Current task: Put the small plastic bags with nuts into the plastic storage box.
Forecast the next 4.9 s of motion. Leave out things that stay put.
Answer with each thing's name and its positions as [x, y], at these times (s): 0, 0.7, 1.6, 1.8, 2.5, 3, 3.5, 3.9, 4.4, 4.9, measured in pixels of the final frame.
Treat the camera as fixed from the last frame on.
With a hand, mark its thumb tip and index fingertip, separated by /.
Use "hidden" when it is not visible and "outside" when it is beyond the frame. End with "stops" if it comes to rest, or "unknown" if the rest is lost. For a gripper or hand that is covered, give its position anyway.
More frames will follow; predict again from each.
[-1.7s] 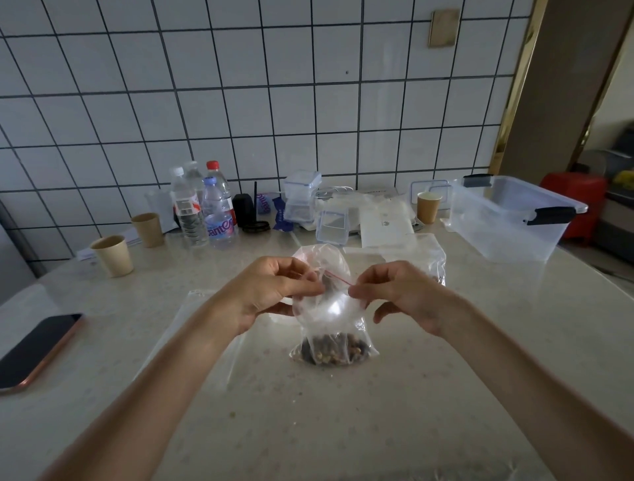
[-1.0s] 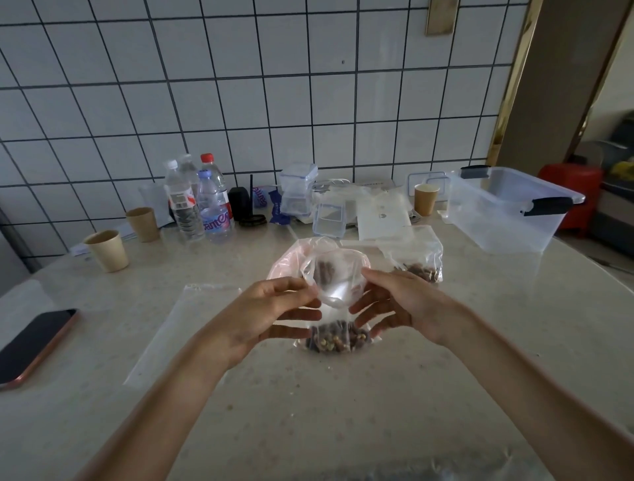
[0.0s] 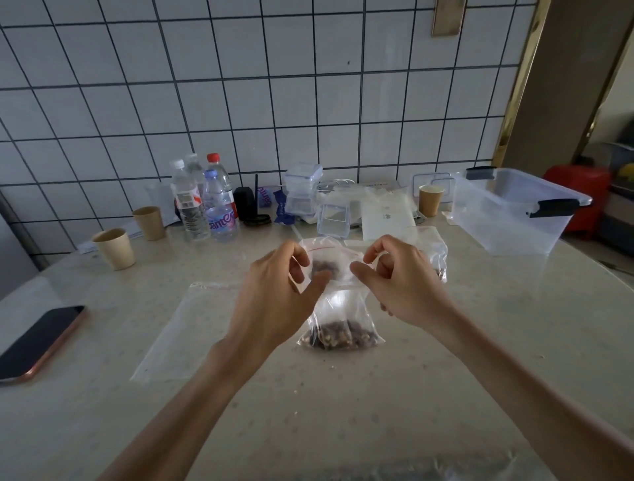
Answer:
clear zip bag with nuts: [338, 310] [341, 315] [350, 320] [347, 314] [353, 314] [356, 317] [348, 319] [359, 331] [362, 334] [353, 326]
left hand: [330, 273]/[308, 269] [329, 271]/[317, 281] [330, 261]/[319, 261] [328, 250]/[320, 263] [332, 254]/[325, 264] [335, 284]/[311, 283] [346, 284]/[330, 269] [344, 293]/[323, 273] [345, 305]/[327, 296] [360, 294]/[351, 280]
right hand: [351, 264]/[366, 264] [358, 286]/[358, 276] [356, 278]/[353, 262] [359, 254]/[357, 254] [350, 275]/[358, 264] [361, 257]/[366, 266] [349, 272]/[347, 261] [358, 268]/[353, 254] [367, 274]/[362, 267] [372, 275]/[375, 265]

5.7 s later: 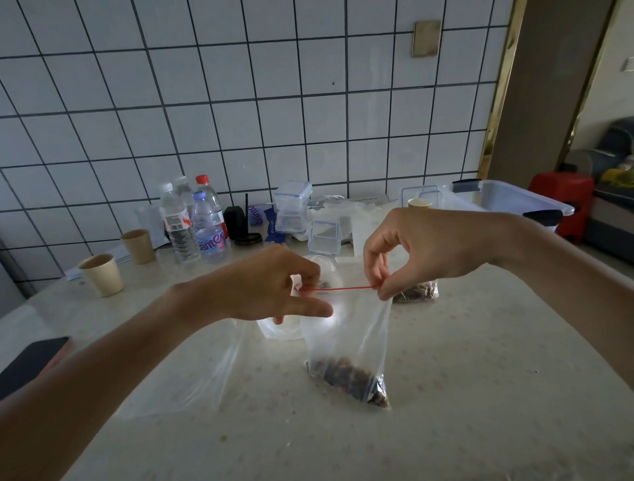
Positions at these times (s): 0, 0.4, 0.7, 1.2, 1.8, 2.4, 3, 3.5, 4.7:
clear zip bag with nuts: [347, 342] [346, 346] [347, 337] [342, 330] [315, 319] [334, 307] [413, 269] [411, 273] [417, 272]
clear zip bag: [190, 367] [190, 367] [190, 367] [190, 367] [190, 367] [190, 367] [190, 367] [190, 367] [192, 317]
left hand: [332, 311]/[304, 297] [343, 307]/[320, 294] [334, 310]/[315, 289] [307, 290]/[305, 280] [307, 311]/[280, 272] [318, 302]/[335, 312] [347, 348]/[347, 343] [347, 343]/[350, 340] [183, 286]/[182, 289]
right hand: [377, 296]/[375, 289] [342, 299]/[336, 294] [357, 286]/[355, 287] [361, 286]/[356, 277] [339, 282]/[346, 244] [358, 322]/[354, 337] [434, 277]/[426, 291] [422, 261]/[425, 251] [296, 335]/[295, 321]

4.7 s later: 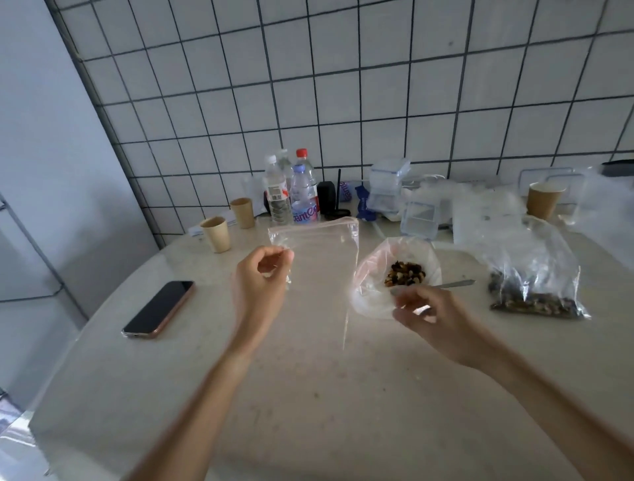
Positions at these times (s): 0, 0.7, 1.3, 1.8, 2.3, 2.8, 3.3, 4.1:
clear zip bag: [315, 278] [411, 296] [420, 292] [428, 281] [425, 285] [421, 287] [415, 288] [424, 288]
left hand: [289, 251]/[288, 254] [408, 242]/[400, 273] [378, 254]/[373, 256] [384, 250]/[395, 246] [379, 263]/[374, 273] [409, 289]/[382, 284] [375, 260]/[362, 273] [389, 280]/[392, 278]
right hand: [392, 315]/[391, 300] [431, 256]/[435, 254] [467, 246]/[472, 252] [463, 252]/[455, 255] [468, 265]/[486, 278] [440, 289]/[446, 288] [451, 275]/[463, 277] [455, 280]/[456, 283]

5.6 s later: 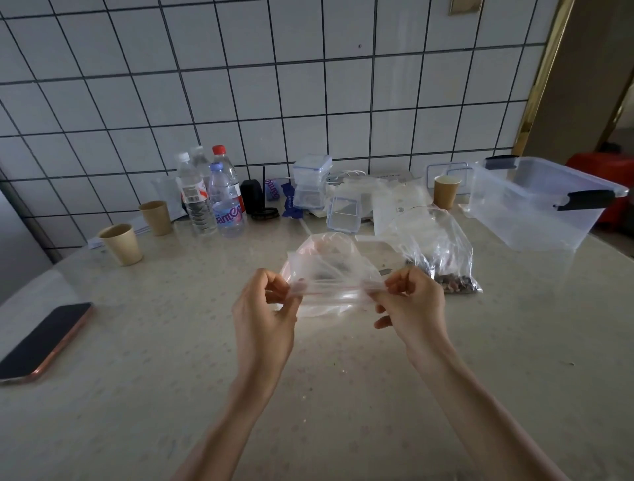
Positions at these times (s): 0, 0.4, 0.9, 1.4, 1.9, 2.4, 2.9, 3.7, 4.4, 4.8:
clear zip bag: [335, 283] [336, 294] [337, 304] [338, 303] [338, 303] [345, 319] [339, 339] [343, 346] [346, 341] [346, 341]
metal spoon: [384, 271] [384, 271] [384, 271] [384, 271] [384, 271] [384, 271] [384, 271] [384, 271] [352, 271] [333, 245]
left hand: [305, 278]/[286, 292] [308, 298]/[307, 292] [304, 294]/[316, 294] [325, 315]/[308, 322] [317, 290]/[307, 319] [295, 310]/[319, 318] [332, 359]/[336, 310] [342, 362]/[333, 329] [307, 253]/[294, 252] [332, 253]/[312, 249]
right hand: [365, 286]/[385, 288] [365, 300]/[365, 294] [368, 291]/[360, 296] [356, 312]/[357, 308] [357, 298]/[359, 303] [378, 316]/[376, 302] [356, 325]/[343, 333] [352, 357]/[353, 335] [370, 274]/[370, 286] [350, 254]/[346, 260]

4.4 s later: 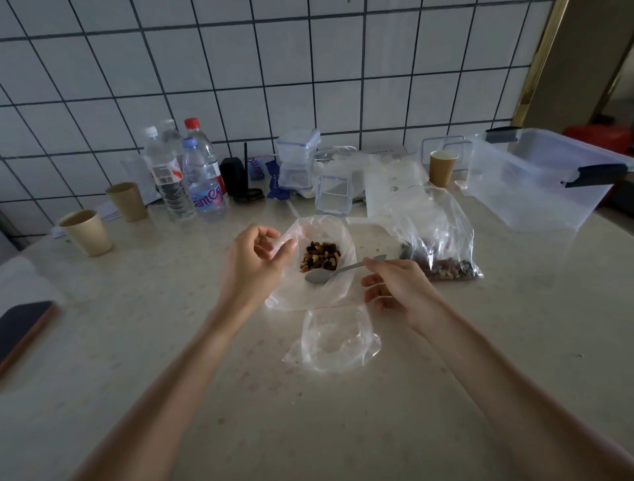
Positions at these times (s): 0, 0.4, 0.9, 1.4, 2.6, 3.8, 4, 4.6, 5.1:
metal spoon: [345, 268] [326, 247] [341, 233] [335, 232] [336, 242] [377, 288] [381, 327] [390, 297] [352, 272]
left hand: [294, 241]/[278, 239] [321, 238]/[300, 234] [293, 235]/[289, 256] [295, 234]/[298, 249] [301, 227]/[300, 245] [324, 309]/[309, 312] [320, 317]/[313, 329] [313, 301]/[298, 315] [314, 288]/[306, 288]
right hand: [363, 262]/[363, 274] [341, 240]/[336, 247] [368, 229]/[355, 238] [354, 239]/[347, 251] [359, 244]/[346, 250] [409, 255]/[392, 269] [406, 282]/[393, 302] [417, 265]/[400, 280] [375, 252]/[363, 266]

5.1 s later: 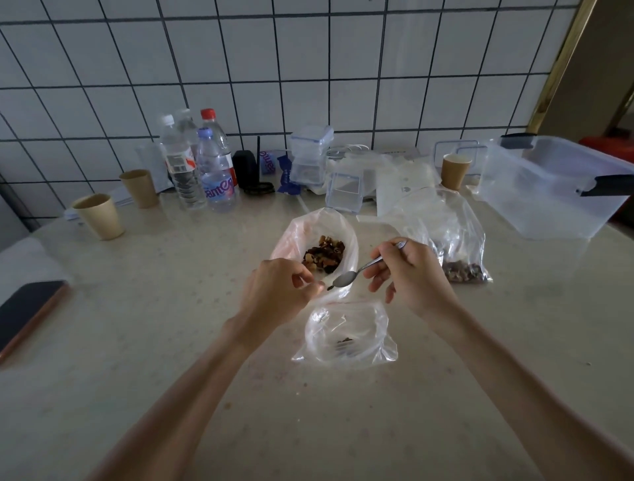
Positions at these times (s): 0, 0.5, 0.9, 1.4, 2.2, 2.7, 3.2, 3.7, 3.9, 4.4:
metal spoon: [368, 265] [358, 278] [359, 281] [371, 253] [354, 257] [351, 243] [372, 272] [403, 320] [406, 294] [366, 241]
left hand: [323, 282]/[314, 281] [317, 278]/[315, 288] [316, 268]/[316, 273] [297, 247]/[268, 236] [310, 236]/[302, 251] [305, 234]/[293, 239] [311, 282]/[306, 290] [320, 307]/[316, 320] [323, 309]/[314, 322] [302, 234]/[265, 229]
right hand: [386, 249]/[373, 262] [382, 263]/[368, 272] [386, 270]/[371, 276] [397, 241]/[382, 248] [370, 248]/[355, 255] [377, 233]/[362, 239] [407, 250]/[389, 261] [417, 315]/[403, 324] [433, 274]/[417, 292] [386, 230]/[372, 239]

